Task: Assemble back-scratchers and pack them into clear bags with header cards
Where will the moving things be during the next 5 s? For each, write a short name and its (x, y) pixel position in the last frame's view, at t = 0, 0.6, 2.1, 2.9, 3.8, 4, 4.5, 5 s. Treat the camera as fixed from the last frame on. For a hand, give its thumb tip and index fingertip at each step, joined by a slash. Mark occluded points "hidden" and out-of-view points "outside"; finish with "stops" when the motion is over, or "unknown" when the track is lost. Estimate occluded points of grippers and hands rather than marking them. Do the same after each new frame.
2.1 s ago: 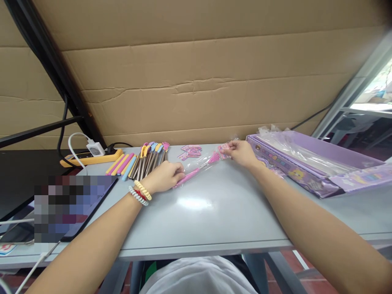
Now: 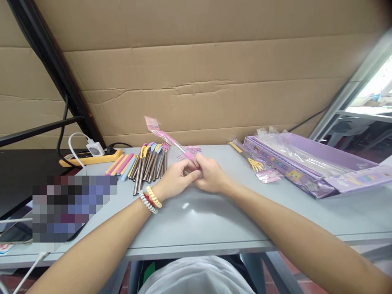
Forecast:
pink back-scratcher in clear bag: (173, 143) (209, 113) (243, 137) (174, 152) (196, 183) (194, 187) (189, 169) (211, 143)
left hand: (200, 171)/(197, 174) (185, 173)/(184, 175) (184, 179)/(182, 180) (201, 177)/(197, 185) (180, 193)/(175, 190) (174, 194)/(172, 191) (172, 158)/(166, 155) (164, 142)/(161, 147)
right hand: (194, 176)/(199, 169) (221, 154)/(229, 148) (253, 151)/(259, 148) (194, 183)/(196, 175) (207, 174)/(201, 150) (210, 186)/(198, 160) (213, 177)/(191, 158) (227, 155)/(216, 147)

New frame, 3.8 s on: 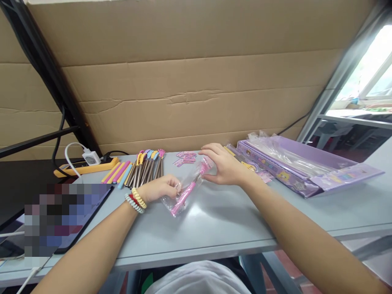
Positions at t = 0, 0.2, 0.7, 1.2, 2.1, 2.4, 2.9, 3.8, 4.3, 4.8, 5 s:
pink back-scratcher in clear bag: (189, 188) (187, 191) (178, 175) (202, 150) (237, 156) (235, 154) (241, 160) stops
metal back-scratcher with yellow claw: hidden hidden hidden hidden hidden hidden hidden hidden hidden (138, 160) (148, 155)
left hand: (176, 198)/(171, 196) (170, 199)/(168, 197) (168, 164)/(162, 162) (160, 150)/(157, 154) (171, 164)/(168, 162) (175, 172)/(174, 171) (170, 170)/(170, 170) (143, 162)/(138, 159) (143, 162)/(138, 164) (143, 159)/(138, 163) (150, 157)/(147, 161)
right hand: (202, 179)/(195, 156) (206, 190)/(193, 165) (208, 182)/(186, 164) (220, 160)/(210, 152) (237, 156)/(239, 150) (238, 160)/(236, 156) (216, 165)/(215, 158) (207, 177)/(205, 168) stops

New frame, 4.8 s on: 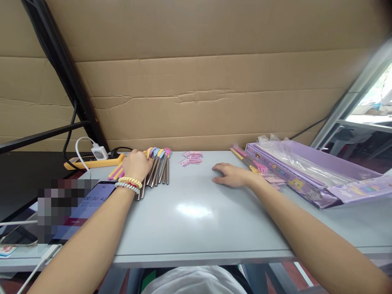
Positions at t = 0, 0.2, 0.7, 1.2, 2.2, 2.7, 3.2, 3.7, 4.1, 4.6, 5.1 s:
metal back-scratcher with yellow claw: (145, 157) (154, 153) (188, 180) (189, 182) (200, 167) (206, 166) (217, 160) (216, 162) stops
yellow handle grip: (116, 171) (116, 171) (116, 171) (116, 171) (116, 171) (116, 171) hidden hidden hidden hidden (127, 146)
left hand: (150, 157)/(144, 160) (156, 155)/(153, 158) (192, 184)/(189, 182) (188, 185)/(191, 183) (183, 172)/(177, 176) (189, 175)/(186, 177) (129, 158)/(121, 160) (126, 161)/(119, 166) (127, 160)/(117, 166) (127, 159)/(117, 166) (129, 147)/(121, 151)
right hand: (213, 180)/(211, 170) (213, 179)/(211, 170) (204, 179)/(199, 169) (203, 181)/(209, 179) (211, 167)/(209, 163) (206, 174)/(206, 166) (214, 163)/(221, 160) (213, 167)/(219, 162) stops

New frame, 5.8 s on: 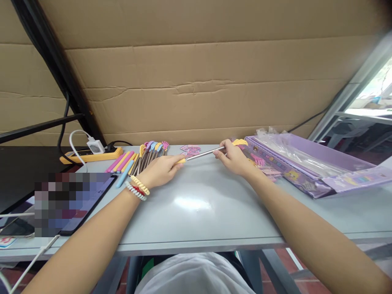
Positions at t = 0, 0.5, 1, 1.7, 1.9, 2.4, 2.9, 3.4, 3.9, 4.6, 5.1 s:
metal back-scratcher with yellow claw: (213, 151) (212, 152) (211, 154) (211, 154) (211, 154) (205, 155) (201, 151) (200, 149) (202, 152) (201, 159) (199, 163)
left hand: (181, 165)/(185, 163) (185, 166)/(184, 168) (185, 166)/(181, 166) (185, 166)/(186, 161) (184, 166)/(185, 163) (178, 161)/(176, 167) (173, 156)/(173, 161) (172, 154)/(171, 160) (175, 158)/(173, 164) (178, 168)/(171, 171) (176, 170)/(168, 173)
right hand: (214, 151)/(220, 150) (212, 153)/(219, 153) (211, 155)/(218, 157) (210, 155)/(217, 157) (209, 156)/(216, 158) (212, 157)/(214, 156) (216, 154)/(215, 150) (224, 144)/(227, 142) (215, 151)/(219, 148) (212, 157)/(219, 159) (209, 161)/(218, 164)

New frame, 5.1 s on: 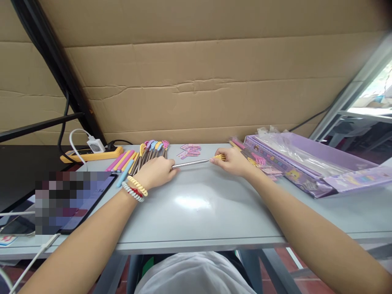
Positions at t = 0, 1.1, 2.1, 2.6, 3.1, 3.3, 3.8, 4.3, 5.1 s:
metal back-scratcher with yellow claw: (200, 162) (197, 158) (195, 162) (194, 165) (195, 165) (195, 165) (190, 164) (195, 165) (197, 165)
yellow handle grip: hidden (160, 159) (171, 162) (171, 165) (172, 166) (172, 166) (167, 162) (171, 165) (174, 165)
left hand: (177, 169)/(169, 172) (156, 160)/(153, 164) (166, 163)/(164, 166) (170, 165)/(165, 168) (168, 168)/(164, 173) (169, 168)/(165, 173) (167, 163)/(162, 165) (170, 167)/(166, 170) (166, 169)/(167, 173)
right hand: (210, 160)/(218, 163) (209, 158)/(211, 161) (202, 166)/(200, 167) (198, 169)/(197, 170) (201, 166)/(197, 170) (201, 167)/(198, 170) (201, 171)/(193, 169) (201, 168)/(198, 168) (202, 164)/(203, 170)

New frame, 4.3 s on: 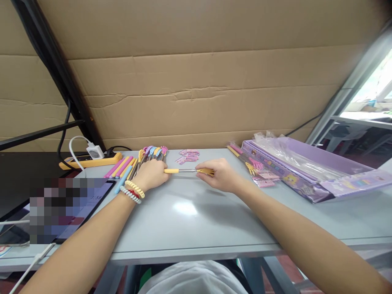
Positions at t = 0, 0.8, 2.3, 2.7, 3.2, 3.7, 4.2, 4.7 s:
metal back-scratcher with yellow claw: (193, 171) (195, 170) (201, 166) (201, 167) (200, 169) (198, 168) stops
yellow handle grip: (170, 171) (172, 171) (178, 169) stops
left hand: (168, 173)/(164, 176) (165, 175)/(165, 179) (178, 172)/(175, 175) (181, 175)/(180, 175) (185, 172)/(181, 174) (184, 170)/(176, 173) (181, 174)/(176, 174) (180, 174)/(175, 175)
right hand: (198, 173)/(196, 173) (200, 169)/(200, 175) (206, 163)/(206, 168) (205, 163)/(207, 170) (204, 167)/(207, 172) (202, 170)/(205, 173) (202, 172)/(205, 175) (202, 174)/(204, 176)

